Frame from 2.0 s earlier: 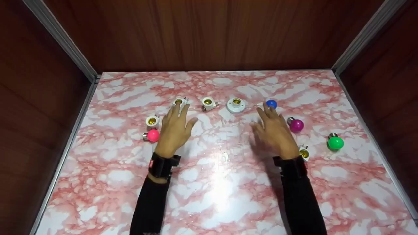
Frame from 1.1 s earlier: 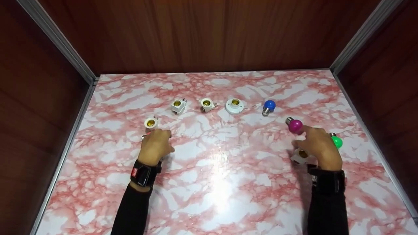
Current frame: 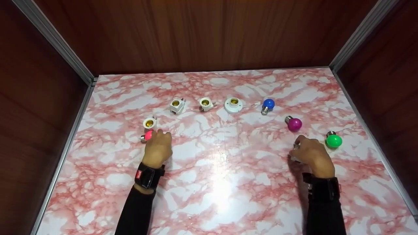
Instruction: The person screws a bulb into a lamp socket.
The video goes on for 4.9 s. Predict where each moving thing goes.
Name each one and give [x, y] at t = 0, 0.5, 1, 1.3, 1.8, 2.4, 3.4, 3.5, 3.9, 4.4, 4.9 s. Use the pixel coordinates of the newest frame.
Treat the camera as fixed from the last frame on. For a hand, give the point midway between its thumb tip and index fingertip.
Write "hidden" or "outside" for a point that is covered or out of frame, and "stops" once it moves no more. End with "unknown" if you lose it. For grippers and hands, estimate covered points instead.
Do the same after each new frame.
white light bulb: hidden hidden [195, 128] [202, 122] [209, 115] [218, 115] [221, 116] stops
white socket with red switch: [296, 150] [294, 141] [288, 129] [273, 120] [254, 110] [243, 114] [238, 116] stops
left hand: [170, 143] [183, 136] [200, 125] [207, 118] [214, 111] [225, 113] [228, 113] [228, 113] [227, 114] [226, 113] [225, 110]
right hand: [296, 148] [298, 139] [292, 126] [277, 118] [259, 109] [249, 112] [244, 114] stops

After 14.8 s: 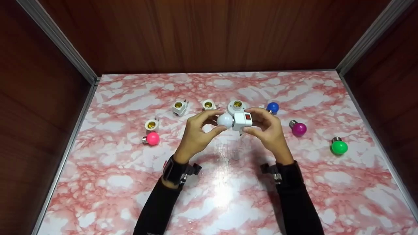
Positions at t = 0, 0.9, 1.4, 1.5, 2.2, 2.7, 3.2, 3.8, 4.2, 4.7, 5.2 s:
white light bulb: [225, 121] [227, 121] [229, 124] [231, 125] [245, 134] [270, 140] [277, 147] stops
white socket with red switch: [242, 121] [240, 125] [239, 132] [239, 135] [247, 145] [266, 148] [272, 153] stops
left hand: [228, 118] [229, 119] [232, 121] [233, 121] [237, 128] [237, 129] [234, 129] [233, 129] [226, 127] [204, 121] [172, 115]
right hand: [248, 118] [248, 118] [243, 128] [241, 129] [250, 138] [271, 143] [279, 149] [282, 149] [285, 149] [292, 139] [302, 119]

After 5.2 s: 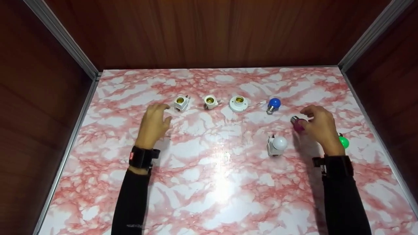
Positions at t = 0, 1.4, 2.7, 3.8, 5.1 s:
purple light bulb: [299, 124] [299, 124] [301, 107] [281, 106] [248, 121]
white socket with green-edged switch: hidden [156, 118] [185, 106] [205, 109] [223, 119]
left hand: [174, 110] [158, 117] [188, 104] [208, 108] [224, 117]
right hand: [303, 115] [302, 120] [302, 103] [286, 101] [253, 121]

